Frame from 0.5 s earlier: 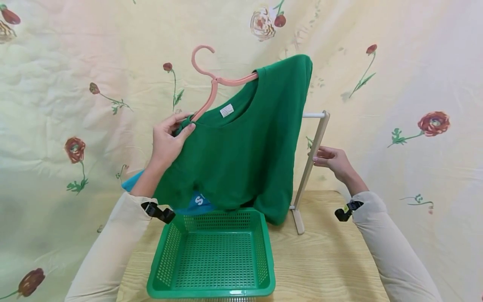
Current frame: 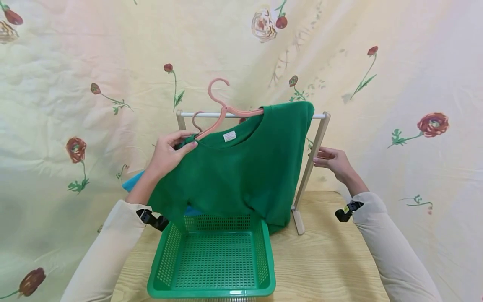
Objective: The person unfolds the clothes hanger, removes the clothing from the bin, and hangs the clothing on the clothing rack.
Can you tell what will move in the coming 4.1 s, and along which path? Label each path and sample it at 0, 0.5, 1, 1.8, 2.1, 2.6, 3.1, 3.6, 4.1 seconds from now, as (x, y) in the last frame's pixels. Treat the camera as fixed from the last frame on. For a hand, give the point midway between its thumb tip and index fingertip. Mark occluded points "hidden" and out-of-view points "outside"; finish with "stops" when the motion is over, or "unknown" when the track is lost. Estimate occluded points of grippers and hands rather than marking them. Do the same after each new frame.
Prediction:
green T-shirt: (237, 174) (240, 188) (236, 178) (237, 185) (239, 183) (252, 177) (254, 179) (247, 182) (243, 184)
pink plastic hanger: (225, 109) (241, 128) (236, 117) (238, 127) (242, 127) (258, 118) (257, 121) (249, 124) (242, 128)
left hand: (204, 139) (215, 149) (213, 139) (217, 148) (222, 146) (237, 137) (235, 141) (229, 144) (226, 148)

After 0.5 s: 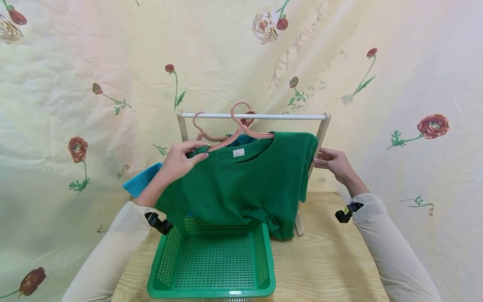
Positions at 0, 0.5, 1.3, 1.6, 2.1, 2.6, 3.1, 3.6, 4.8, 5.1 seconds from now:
green T-shirt: (240, 188) (236, 179) (237, 185) (240, 183) (252, 178) (254, 180) (247, 183) (243, 184) (239, 188) (235, 187)
pink plastic hanger: (241, 128) (237, 117) (238, 128) (243, 127) (259, 119) (257, 122) (249, 125) (242, 128) (239, 134) (235, 134)
left hand: (215, 150) (213, 139) (217, 148) (222, 146) (237, 137) (236, 141) (230, 145) (226, 148) (221, 154) (218, 155)

